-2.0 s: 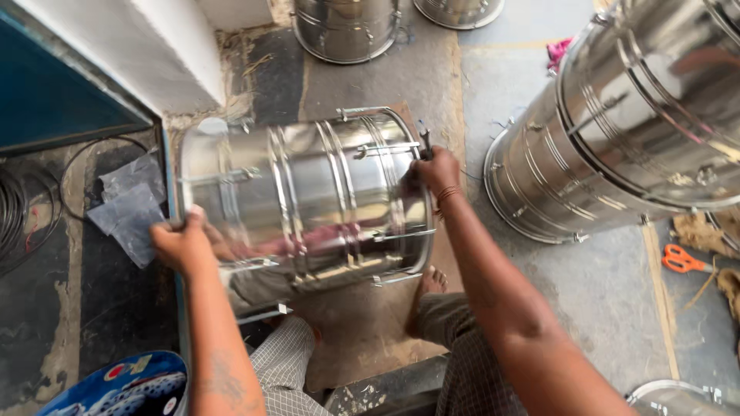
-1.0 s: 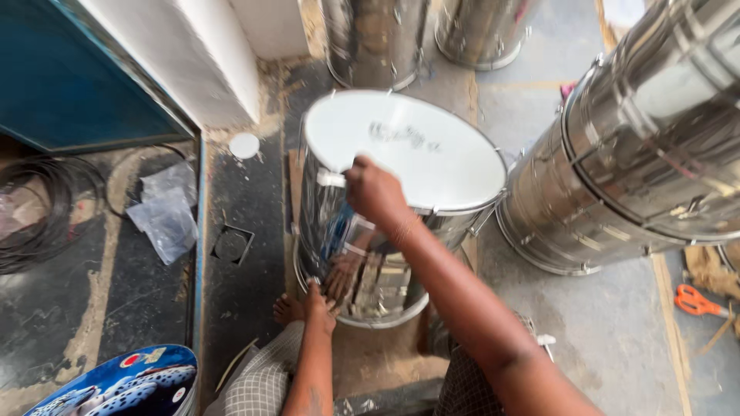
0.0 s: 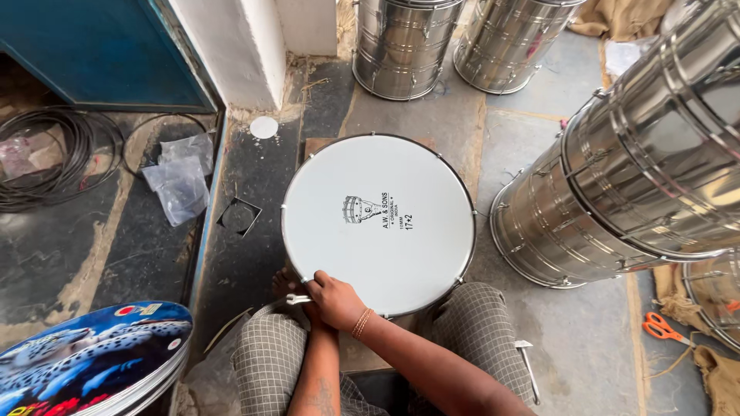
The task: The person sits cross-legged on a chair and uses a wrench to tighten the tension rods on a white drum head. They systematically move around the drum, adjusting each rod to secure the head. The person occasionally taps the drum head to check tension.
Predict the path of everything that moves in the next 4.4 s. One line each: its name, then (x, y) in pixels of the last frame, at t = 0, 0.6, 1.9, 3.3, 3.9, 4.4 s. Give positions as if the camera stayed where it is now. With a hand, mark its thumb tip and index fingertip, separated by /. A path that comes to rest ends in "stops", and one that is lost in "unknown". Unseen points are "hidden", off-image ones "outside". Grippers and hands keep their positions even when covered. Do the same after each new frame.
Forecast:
steel drum with white head: (378, 229) (366, 221) (380, 216) (355, 198) (355, 200) (353, 204)
small steel wrench: (301, 299) (397, 259) hidden (367, 323) (360, 310) (359, 312)
small dark metal tool: hidden (296, 278) hidden (342, 276) stops
left hand: (315, 277)/(294, 271) (304, 272)/(295, 272) (343, 293)/(319, 274) (353, 282)/(353, 269) stops
right hand: (311, 301)/(315, 292) (394, 271)/(393, 269) outside (368, 311)/(370, 309) (359, 307)/(365, 307) (358, 310)/(361, 308)

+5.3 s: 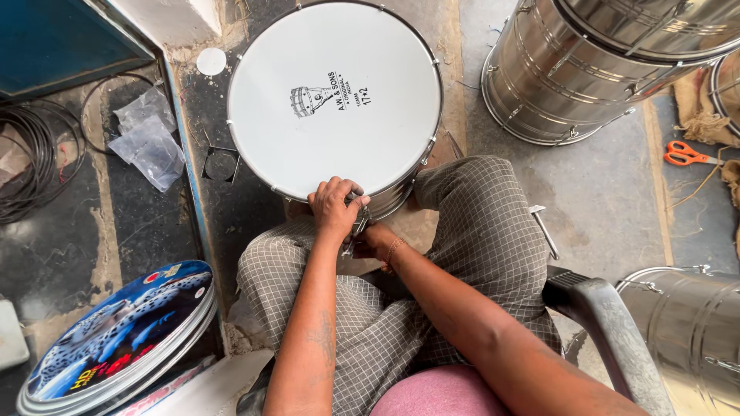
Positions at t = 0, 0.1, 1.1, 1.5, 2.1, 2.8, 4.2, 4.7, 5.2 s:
small dark metal tool: (353, 198) (352, 198) (354, 200) (371, 195) (365, 199) stops
left hand: (370, 199)/(359, 195) (370, 200)/(359, 196) (373, 203)/(360, 199) (386, 201)/(374, 193) (376, 200)/(360, 195) (374, 209)/(361, 200) (376, 205)/(364, 198) stops
right hand: (356, 234)/(350, 232) (353, 235)/(349, 232) (363, 242)/(360, 244) (361, 201)/(367, 202) (385, 240)/(389, 241) (384, 222)/(390, 222) (358, 229)/(355, 228) (398, 224)/(400, 220) (358, 224)/(356, 224)

